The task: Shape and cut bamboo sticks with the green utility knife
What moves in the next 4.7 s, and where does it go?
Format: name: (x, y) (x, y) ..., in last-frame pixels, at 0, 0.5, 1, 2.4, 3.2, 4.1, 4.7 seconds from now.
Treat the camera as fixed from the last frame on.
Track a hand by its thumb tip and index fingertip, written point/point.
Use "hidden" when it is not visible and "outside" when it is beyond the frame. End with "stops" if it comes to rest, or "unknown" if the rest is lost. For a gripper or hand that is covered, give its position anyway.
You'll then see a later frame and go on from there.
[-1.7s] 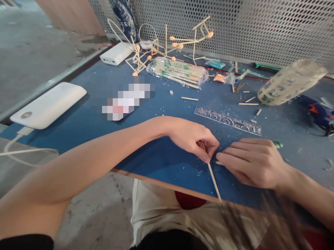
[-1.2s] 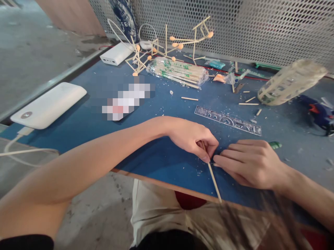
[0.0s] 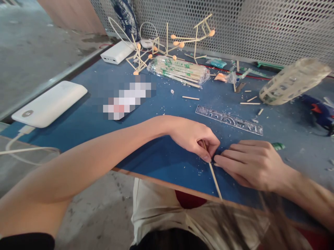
green utility knife: (250, 155) (252, 155) (251, 154) (312, 116) (274, 166) (251, 148) (243, 145)
long bamboo stick: (212, 172) (213, 173) (213, 172) (224, 158) (222, 155) (221, 166) (221, 165)
left hand: (209, 163)/(208, 161) (209, 163)/(208, 162) (209, 163)/(209, 162) (216, 150)/(217, 150) (207, 144)/(211, 147) (224, 149)/(204, 149) (220, 148)/(206, 149)
right hand: (223, 163)/(217, 162) (227, 164)/(216, 162) (225, 160)/(220, 159) (279, 143)/(244, 115) (258, 170)/(227, 136) (251, 151)/(251, 147) (242, 139)/(250, 144)

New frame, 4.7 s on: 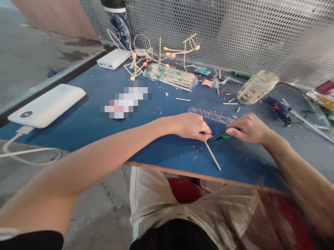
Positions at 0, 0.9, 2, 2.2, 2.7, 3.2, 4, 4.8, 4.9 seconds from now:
green utility knife: (226, 136) (226, 135) (225, 136) (223, 138) (223, 137) (253, 125) hidden (227, 136) (227, 136)
left hand: (209, 138)/(197, 141) (208, 138)/(198, 139) (205, 143)/(204, 142) stops
right hand: (225, 131)/(232, 136) (225, 130)/(232, 134) (223, 131)/(234, 135) (221, 133)/(233, 135) (222, 132)/(233, 136) (252, 132)/(233, 131) unknown

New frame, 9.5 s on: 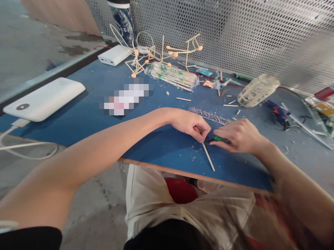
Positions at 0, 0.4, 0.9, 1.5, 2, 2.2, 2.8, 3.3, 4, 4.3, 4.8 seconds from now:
green utility knife: (221, 140) (222, 140) (223, 139) (221, 140) (222, 139) (219, 140) (230, 137) (229, 137) (223, 151) (220, 157) (220, 156)
long bamboo stick: (206, 151) (206, 151) (206, 151) (206, 150) (206, 151) (206, 150) (205, 149) (205, 150) (199, 156) (199, 159) (199, 161)
left hand: (204, 143)/(202, 143) (203, 144)/(201, 143) (203, 143)/(201, 143) (202, 144)/(201, 143) (203, 144)/(201, 143) (203, 143)/(201, 143) (203, 144)/(201, 143) (203, 144)/(201, 143) (198, 150)/(200, 152) (198, 152)/(195, 153) (198, 154)/(194, 153)
right hand: (213, 144)/(221, 140) (213, 145)/(222, 140) (213, 144)/(222, 140) (213, 144)/(221, 140) (213, 144)/(221, 140) (212, 144)/(219, 140) (219, 141)/(223, 137) (219, 142)/(221, 139) (222, 157)/(215, 150) (210, 160)/(210, 153) (210, 156)/(214, 152)

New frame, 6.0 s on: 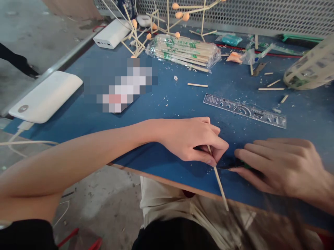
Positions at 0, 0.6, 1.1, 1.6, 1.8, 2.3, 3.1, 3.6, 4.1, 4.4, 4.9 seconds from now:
green utility knife: (250, 167) (249, 161) (249, 164) (252, 164) (259, 163) (253, 162) (252, 163) (253, 160) stops
right hand: (233, 165)/(241, 160) (232, 163)/(243, 161) (231, 165)/(235, 157) (232, 167)/(241, 161) (231, 169)/(243, 170) (231, 165)/(245, 162) (229, 167)/(240, 163) stops

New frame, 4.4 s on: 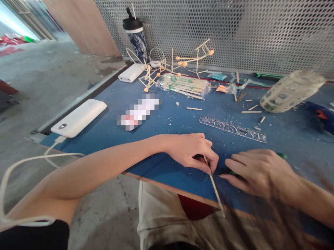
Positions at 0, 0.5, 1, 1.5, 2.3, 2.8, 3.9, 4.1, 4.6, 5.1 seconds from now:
right hand: (225, 175)/(235, 175) (225, 174)/(236, 174) (225, 174)/(233, 171) (225, 173)/(233, 171) (224, 171)/(236, 168) (225, 171)/(237, 169) (223, 174)/(239, 173) (221, 175)/(235, 174) (229, 176)/(226, 167) (229, 169)/(227, 165)

